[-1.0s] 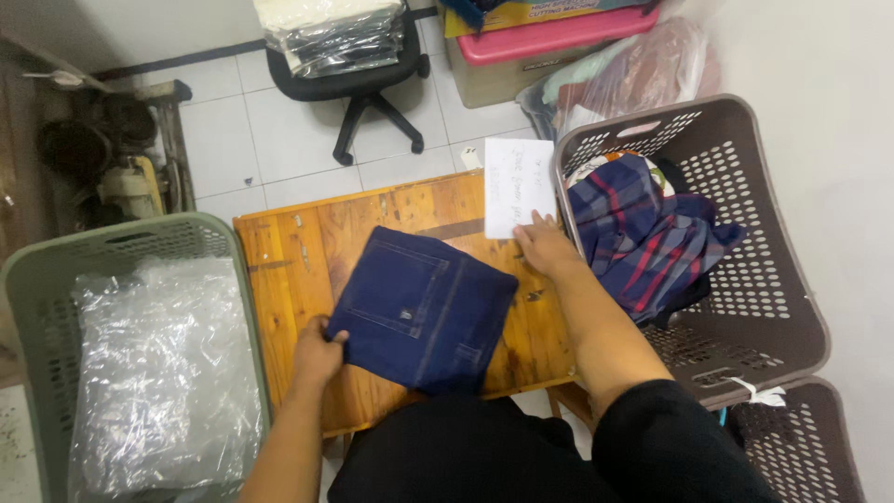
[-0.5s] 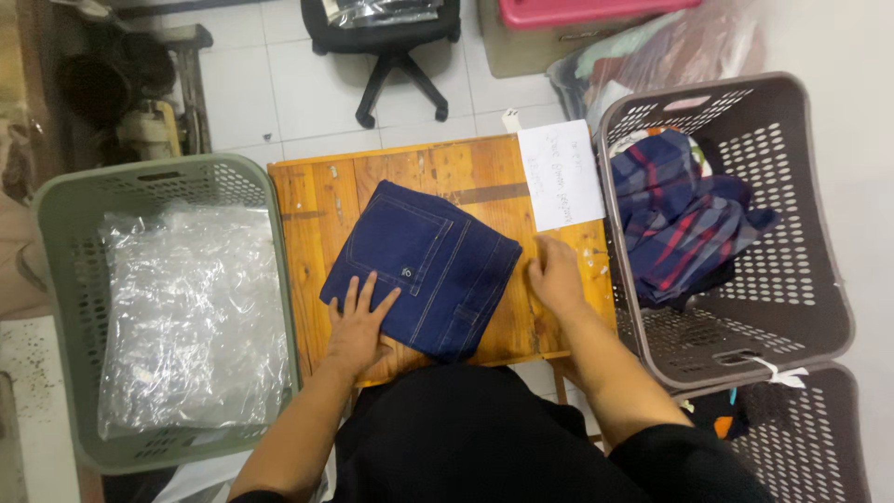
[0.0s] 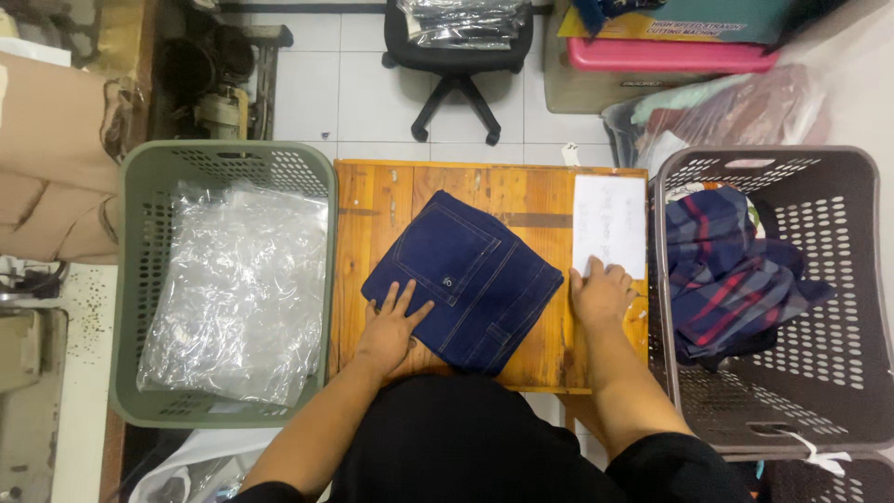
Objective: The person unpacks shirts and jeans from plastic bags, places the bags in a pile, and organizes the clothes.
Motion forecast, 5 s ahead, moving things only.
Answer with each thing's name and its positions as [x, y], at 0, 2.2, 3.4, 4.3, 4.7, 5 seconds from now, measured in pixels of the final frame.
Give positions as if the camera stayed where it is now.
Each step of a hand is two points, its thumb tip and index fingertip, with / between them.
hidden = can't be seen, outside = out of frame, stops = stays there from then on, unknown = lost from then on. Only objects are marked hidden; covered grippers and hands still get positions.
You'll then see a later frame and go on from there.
dark blue jeans: [464, 282] [480, 270] [476, 257] [472, 263] [484, 263] [482, 272]
left hand: [411, 345]/[431, 305] [442, 281]/[429, 284] [367, 319]/[367, 314] [333, 285]/[329, 287] [235, 275]/[220, 272] [222, 292]/[209, 292]
right hand: [571, 272]/[592, 262] [814, 478]/[879, 502] [626, 259]/[642, 254] [553, 255]/[567, 262] [782, 234]/[792, 215] [792, 273]/[804, 272]

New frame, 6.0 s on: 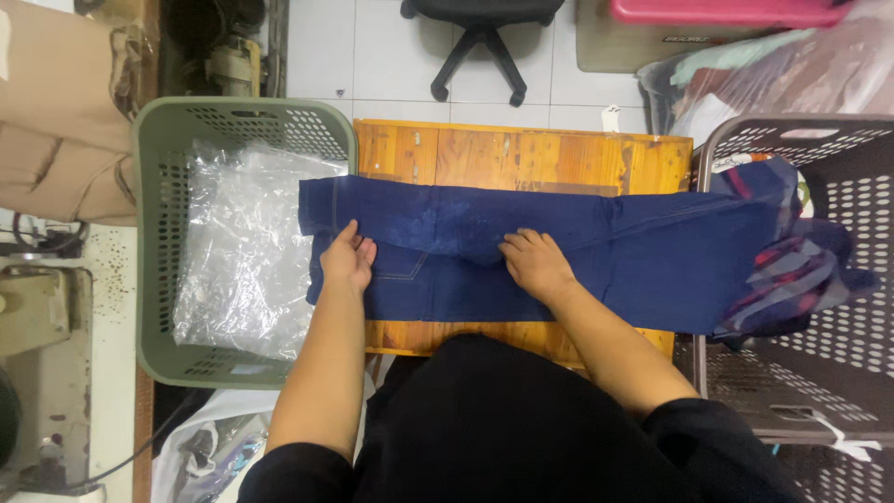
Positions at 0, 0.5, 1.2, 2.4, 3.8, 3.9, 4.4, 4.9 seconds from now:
dark blue jeans: [517, 254] [496, 225] [506, 224] [524, 260] [546, 262] stops
left hand: [358, 222]/[354, 234] [387, 176]/[377, 144] [351, 223]/[358, 200] [394, 199]/[403, 177] [472, 245]/[480, 212] [462, 251]/[476, 215] [481, 236]/[471, 217] [476, 240]/[468, 215]
right hand: [509, 259]/[503, 249] [532, 141]/[534, 124] [637, 184]/[640, 163] [634, 255]/[631, 230] [773, 230]/[802, 202] [759, 229]/[758, 191] [797, 282]/[799, 258] [818, 270]/[820, 255]

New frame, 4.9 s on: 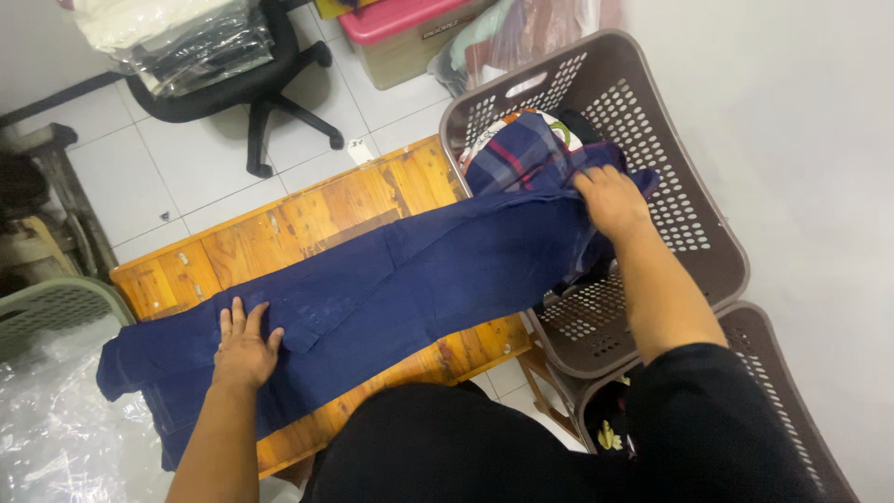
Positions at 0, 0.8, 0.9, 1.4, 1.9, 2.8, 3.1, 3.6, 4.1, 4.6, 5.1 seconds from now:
dark blue jeans: [360, 310] [359, 307] [357, 312] [349, 318] [357, 312] [360, 318] [265, 385] [236, 391] [271, 363] stops
left hand: [278, 328]/[263, 306] [303, 323]/[306, 309] [287, 323]/[291, 311] [303, 322]/[298, 293] [297, 275]/[293, 273] [360, 294]/[358, 274] [395, 346]/[417, 297] [218, 397]/[218, 375] [196, 387]/[190, 375] [203, 382]/[193, 366] [200, 399]/[170, 385]
right hand: [587, 198]/[582, 185] [514, 213]/[516, 205] [519, 213]/[520, 201] [504, 220]/[488, 200] [501, 226]/[512, 216] [579, 245]/[565, 229] [431, 286]/[443, 278] [288, 347]/[261, 300] [378, 377]/[351, 338] [380, 379]/[356, 341] [383, 319]/[408, 307]

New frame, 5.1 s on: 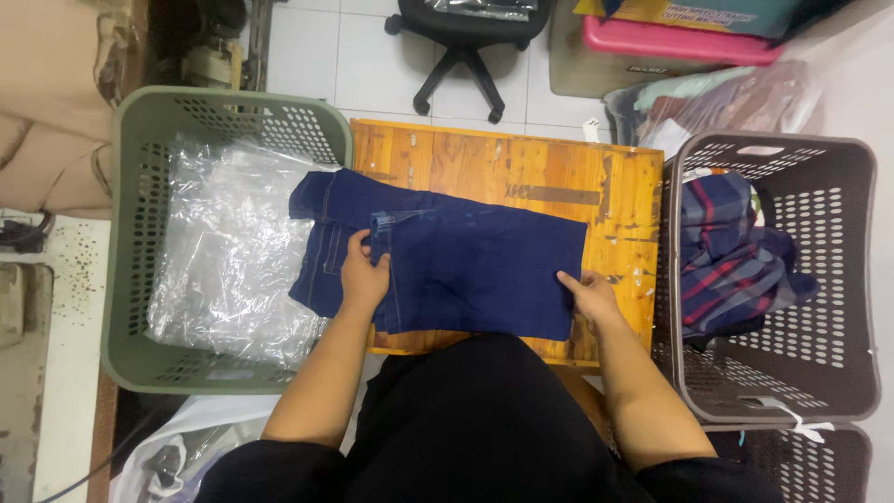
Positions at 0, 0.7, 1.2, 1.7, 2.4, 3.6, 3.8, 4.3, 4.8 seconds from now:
dark blue jeans: [444, 258] [557, 278] [535, 277] [540, 268] [634, 271] outside outside outside outside
left hand: [385, 258]/[368, 233] [467, 293]/[462, 252] [480, 257]/[498, 264] [480, 270]/[457, 240] [530, 243]/[528, 243] [736, 486]/[737, 455] outside [681, 419]/[686, 399] [424, 347]/[411, 325]
right hand: [551, 275]/[566, 277] [743, 277]/[761, 278] [518, 261]/[535, 239] [586, 277]/[609, 279] [619, 321]/[649, 296] outside outside outside [762, 401]/[794, 395]

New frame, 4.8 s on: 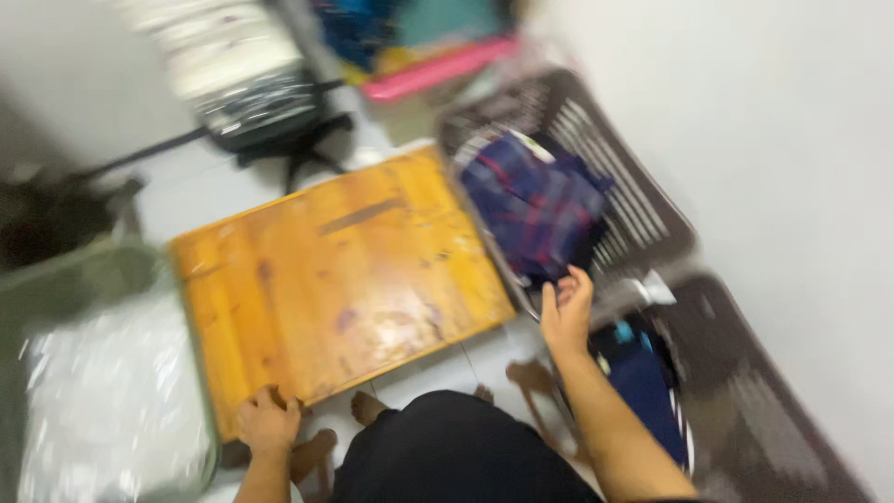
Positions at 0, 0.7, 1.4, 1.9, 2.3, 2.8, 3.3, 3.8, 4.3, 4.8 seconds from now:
folded white shirt: hidden outside outside outside outside [77, 443] [300, 309] [270, 227] [318, 280] [327, 286]
clear plastic garment bag: hidden outside outside outside outside [71, 443] [298, 309] [264, 230] [316, 282] [324, 288]
left hand: [291, 401]/[273, 387] outside outside outside outside outside [271, 351]/[252, 343] [187, 285]/[229, 248] [289, 310]/[298, 305] [279, 333]/[306, 327]
right hand: [551, 288]/[572, 269] [308, 363]/[288, 336] [276, 367]/[255, 344] [240, 396]/[230, 366] [179, 461]/[137, 413] [187, 321]/[175, 329] [310, 266]/[311, 260] [300, 319]/[272, 301] [364, 309]/[388, 301] [393, 312]/[397, 296]

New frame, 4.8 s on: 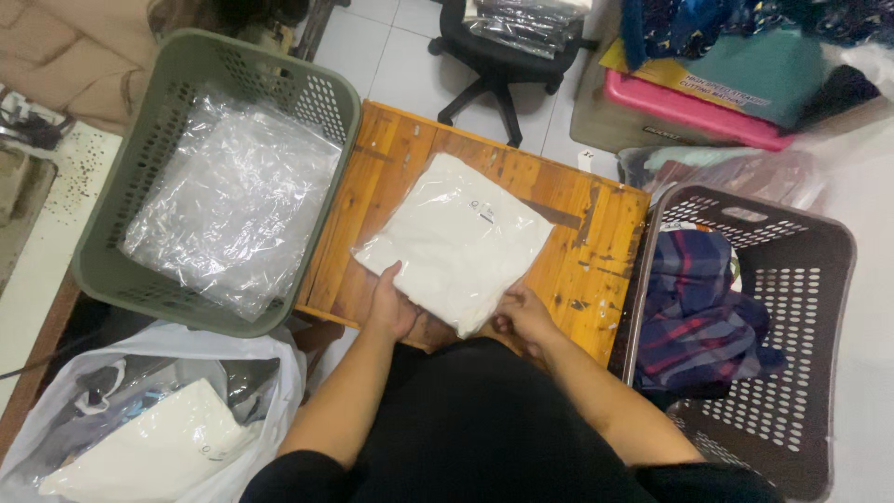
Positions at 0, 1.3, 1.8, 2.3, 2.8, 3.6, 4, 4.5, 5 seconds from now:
folded white shirt: [455, 242] [421, 260] [421, 260] [421, 260] [421, 262] [387, 285] [319, 317] [212, 321] [79, 371]
clear plastic garment bag: [453, 242] [420, 265] [415, 265] [410, 268] [415, 269] [436, 270] [447, 244] [368, 200] [164, 311]
left hand: [399, 260]/[416, 264] [338, 306]/[357, 301] [363, 336]/[360, 336] [363, 352]/[360, 350] [393, 334]/[382, 337] [325, 309]/[325, 312] [238, 332]/[241, 335] [159, 341]/[160, 330] [25, 393]/[37, 379]
right hand: [494, 311]/[503, 296] [495, 281]/[496, 247] [493, 281]/[495, 246] [494, 283]/[495, 246] [502, 268]/[509, 236] [523, 256]/[523, 255] [525, 228]/[535, 229] [406, 131]/[414, 126] [68, 301]/[41, 304]

